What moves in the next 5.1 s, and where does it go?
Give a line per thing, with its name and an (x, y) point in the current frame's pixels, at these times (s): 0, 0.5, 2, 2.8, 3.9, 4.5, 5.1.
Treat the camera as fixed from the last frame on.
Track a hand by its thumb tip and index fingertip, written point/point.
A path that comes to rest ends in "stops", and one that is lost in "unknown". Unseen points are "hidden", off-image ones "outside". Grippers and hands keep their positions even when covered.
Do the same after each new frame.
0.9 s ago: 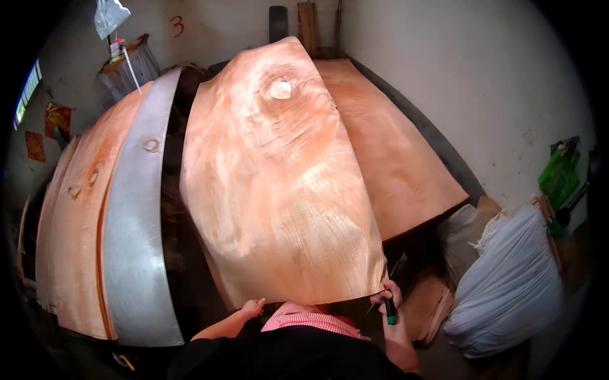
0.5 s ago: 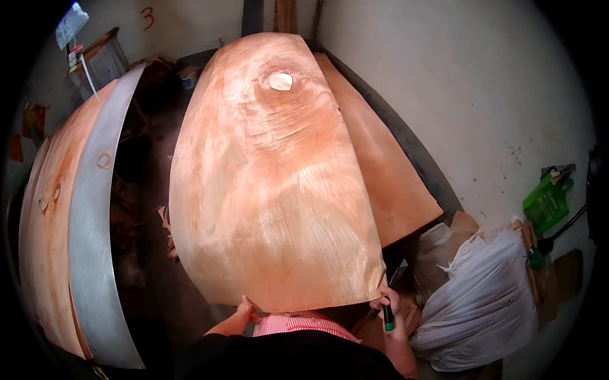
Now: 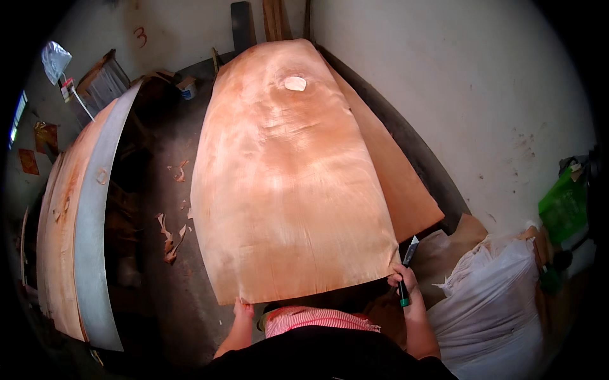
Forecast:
large wood veneer sheet with a pale patch: (290, 171) (290, 152) (289, 179) (285, 191) (304, 212) (308, 196) (316, 153)
knife with a black and green handle: (403, 283) (418, 246) (410, 235) (412, 236) (403, 244) hidden hidden
long thin black rod: hidden hidden hidden hidden hidden (420, 241) (421, 177)
left hand: (235, 295)/(243, 292) (240, 287)/(243, 286) (291, 282)/(294, 281) (281, 284)/(283, 286) (284, 285)/(291, 287) (280, 281)/(286, 280) (333, 274)/(322, 274)
right hand: (396, 263)/(398, 272) (407, 232)/(410, 238) (402, 229)/(404, 228) (405, 232)/(410, 229) (395, 237)/(402, 236) (414, 243)/(420, 242) (454, 271)/(459, 270)

